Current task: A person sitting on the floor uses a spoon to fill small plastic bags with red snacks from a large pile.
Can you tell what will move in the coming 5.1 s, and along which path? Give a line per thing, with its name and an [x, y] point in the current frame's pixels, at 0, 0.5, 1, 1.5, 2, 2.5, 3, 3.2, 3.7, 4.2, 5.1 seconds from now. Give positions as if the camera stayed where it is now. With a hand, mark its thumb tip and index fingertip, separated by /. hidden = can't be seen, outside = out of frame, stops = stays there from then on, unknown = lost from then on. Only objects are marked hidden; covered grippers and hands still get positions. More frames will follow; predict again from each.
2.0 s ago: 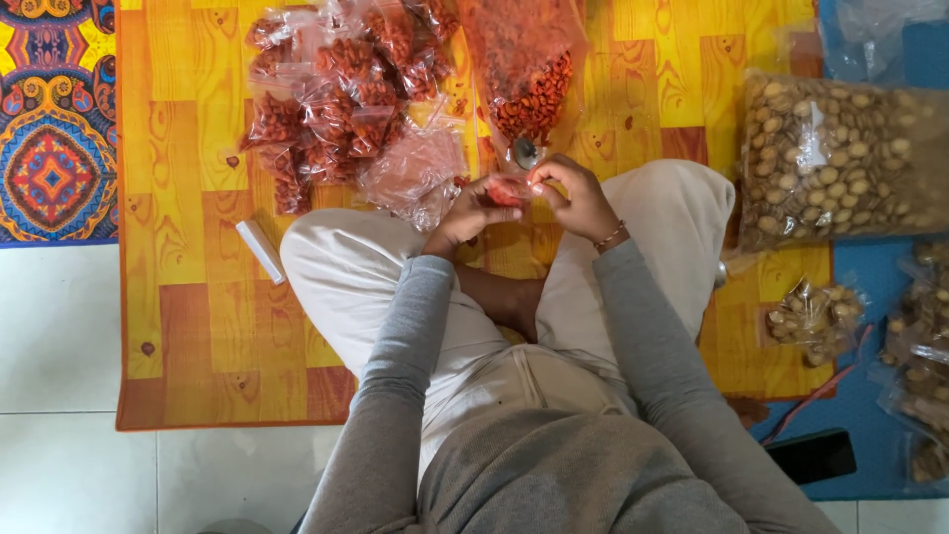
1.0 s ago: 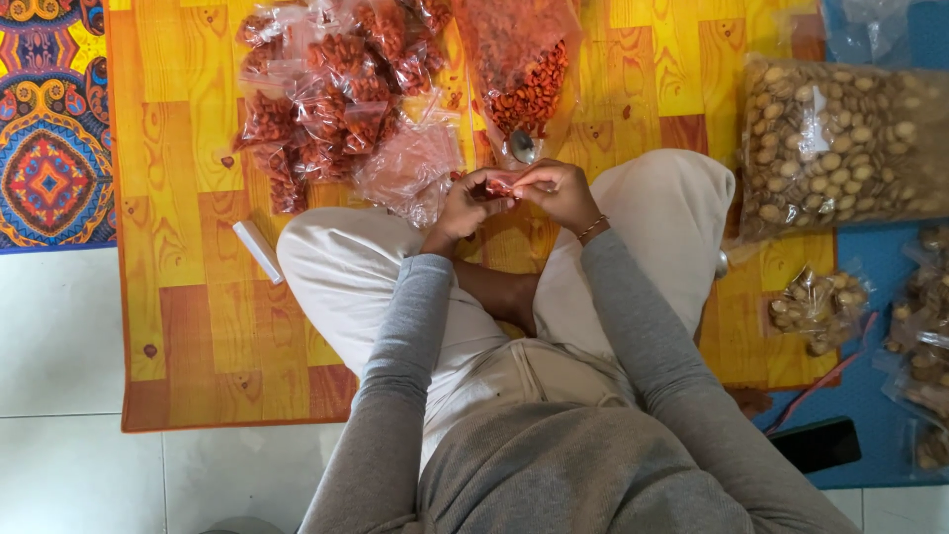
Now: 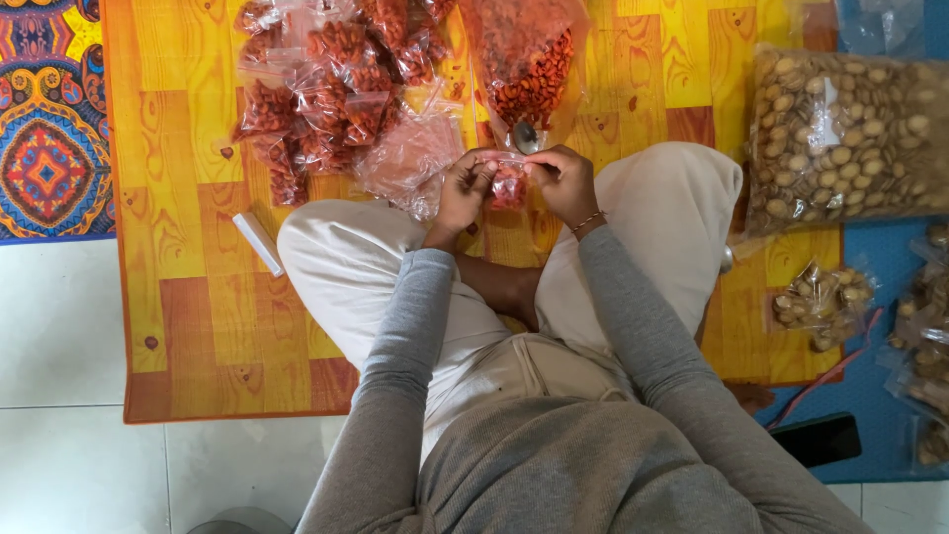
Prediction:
left hand: [499, 161]/[505, 150] [501, 167]/[504, 160] [502, 166]/[504, 161] [503, 165]/[505, 162] [503, 165]/[506, 163] [506, 167]/[508, 165] [513, 171]/[515, 168] [514, 174]/[514, 170] [509, 172]/[510, 170] [510, 172]/[510, 170] [500, 165]/[502, 164]

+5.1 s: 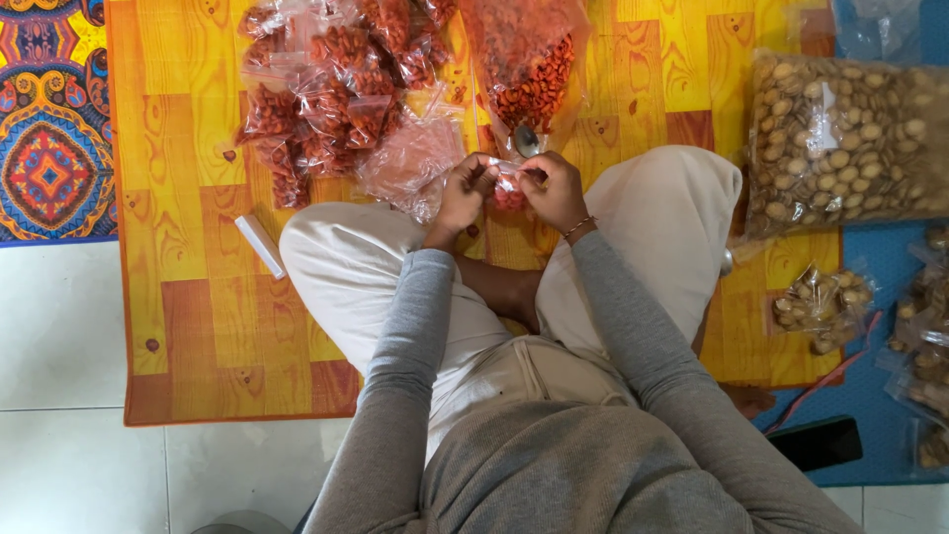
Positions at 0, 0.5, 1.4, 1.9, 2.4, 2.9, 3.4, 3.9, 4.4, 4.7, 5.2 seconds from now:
small clear bag filled with red snacks: [507, 187] [505, 184] [504, 183] [504, 182] [379, 86] [302, 74] stops
small clear plastic bag: hidden hidden hidden hidden hidden hidden [424, 146] [469, 205] [490, 195] [491, 197] [501, 205]
left hand: [499, 168]/[501, 167] [491, 164]/[493, 165] [488, 162]/[489, 163] [491, 161]/[492, 161] [335, 60]/[356, 60] [381, 99]/[378, 81] [449, 141]/[442, 137] [464, 166]/[458, 165] [503, 198]/[510, 190] [490, 207]/[488, 200] [518, 218]/[509, 192]
right hand: [519, 177]/[519, 170] [523, 170]/[525, 165] [525, 170]/[528, 165] [522, 168]/[527, 164] [521, 156]/[525, 148] [528, 152]/[528, 145] [530, 158]/[530, 149] [531, 157]/[529, 149] [499, 187]/[504, 166] [501, 185]/[505, 177] [511, 191]/[505, 175]

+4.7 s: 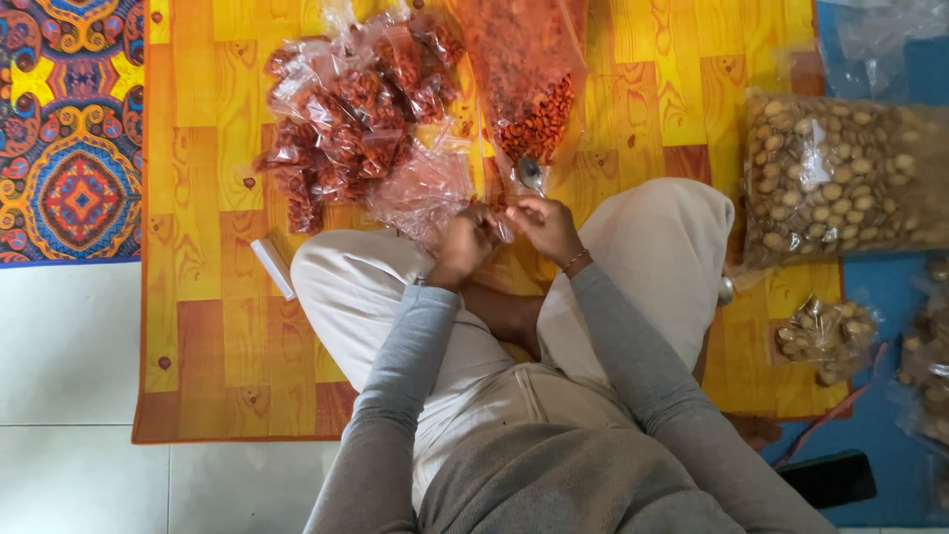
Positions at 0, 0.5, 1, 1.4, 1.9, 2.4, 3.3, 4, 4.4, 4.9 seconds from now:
metal spoon: [531, 178] [531, 178] [531, 178] [531, 178] [531, 178] [531, 178] [533, 186] [546, 166] [543, 173] [519, 219]
left hand: [496, 233]/[493, 226] [522, 243]/[513, 219] [517, 231]/[516, 228] [513, 228]/[511, 225] [509, 223]/[506, 221] [512, 231]/[515, 208] [495, 216]/[469, 206] [515, 235]/[496, 214] [516, 229]/[497, 212] [515, 227]/[494, 207]
right hand: [506, 212]/[510, 205] [515, 218]/[510, 203] [512, 223]/[509, 216] [517, 232]/[523, 235] [512, 208]/[511, 204] [496, 232]/[504, 228] [533, 218]/[542, 220] [553, 197]/[550, 191] [555, 199]/[555, 188] [551, 234]/[544, 229]

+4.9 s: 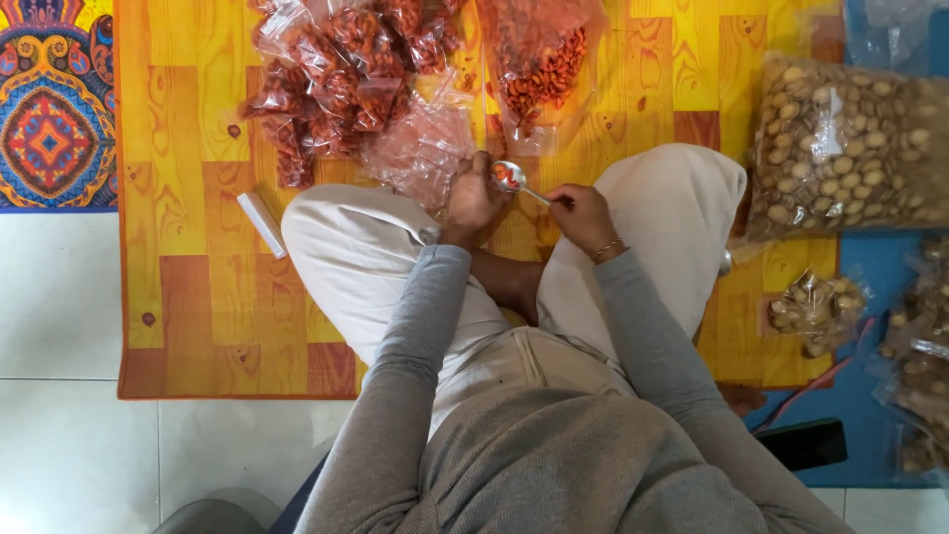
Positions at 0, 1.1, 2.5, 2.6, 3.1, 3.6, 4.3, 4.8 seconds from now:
metal spoon: [519, 184] [525, 146] [517, 177] [516, 175] [548, 137] [529, 142] [541, 144] [514, 173]
right hand: [552, 201]/[545, 195] [546, 166]/[542, 166] [548, 197]/[541, 186] [546, 196]/[536, 185] [562, 161]/[557, 155] [542, 165]/[537, 158] [567, 171]/[564, 163] [546, 195]/[538, 184]

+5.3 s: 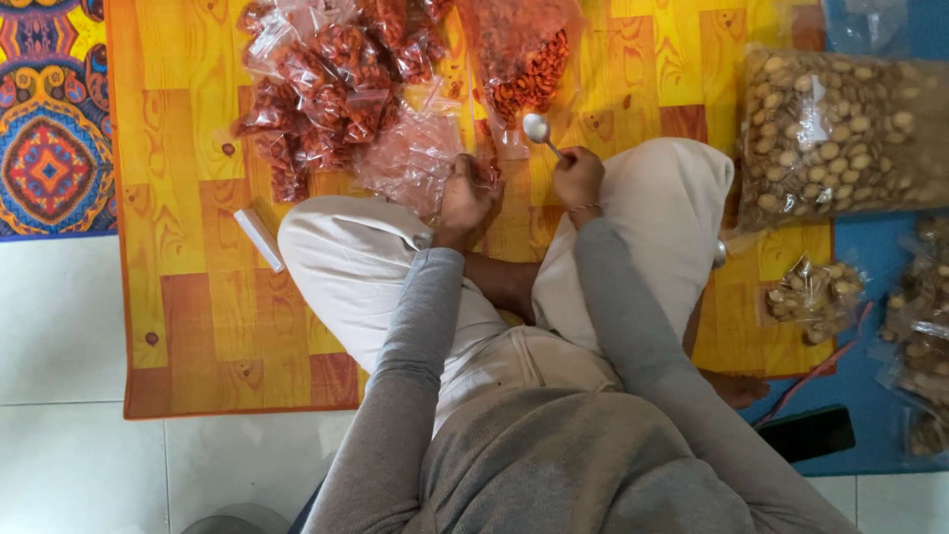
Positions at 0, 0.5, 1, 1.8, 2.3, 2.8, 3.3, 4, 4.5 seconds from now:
metal spoon: [543, 136] [517, 132] [529, 135] [533, 149] [510, 146] [541, 134] [542, 127] [500, 178] [552, 133]
right hand: [565, 157]/[559, 152] [531, 155]/[527, 149] [554, 159]/[551, 151] [561, 180]/[556, 167] [530, 177]/[527, 168] [551, 156]/[550, 151] [553, 152]/[553, 146] [534, 200]/[523, 185] [561, 155]/[561, 146]

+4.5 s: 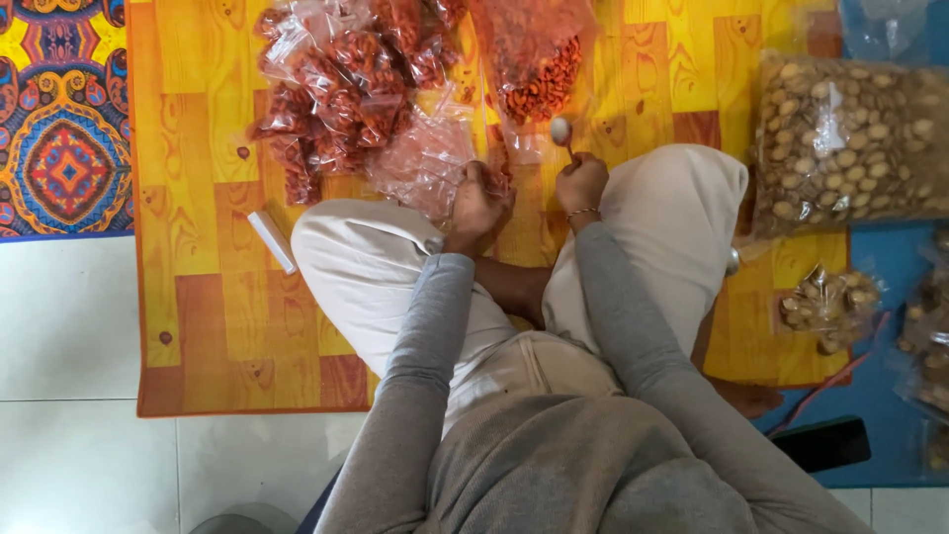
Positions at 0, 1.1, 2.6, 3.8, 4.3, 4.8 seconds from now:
metal spoon: [565, 141] [542, 145] [546, 140] [575, 129] [547, 165] [573, 142]
right hand: [573, 162]/[573, 154] [567, 178]/[562, 167] [563, 168]/[563, 160] [611, 147]/[598, 144] [599, 169]/[586, 167] [603, 156]/[591, 153]

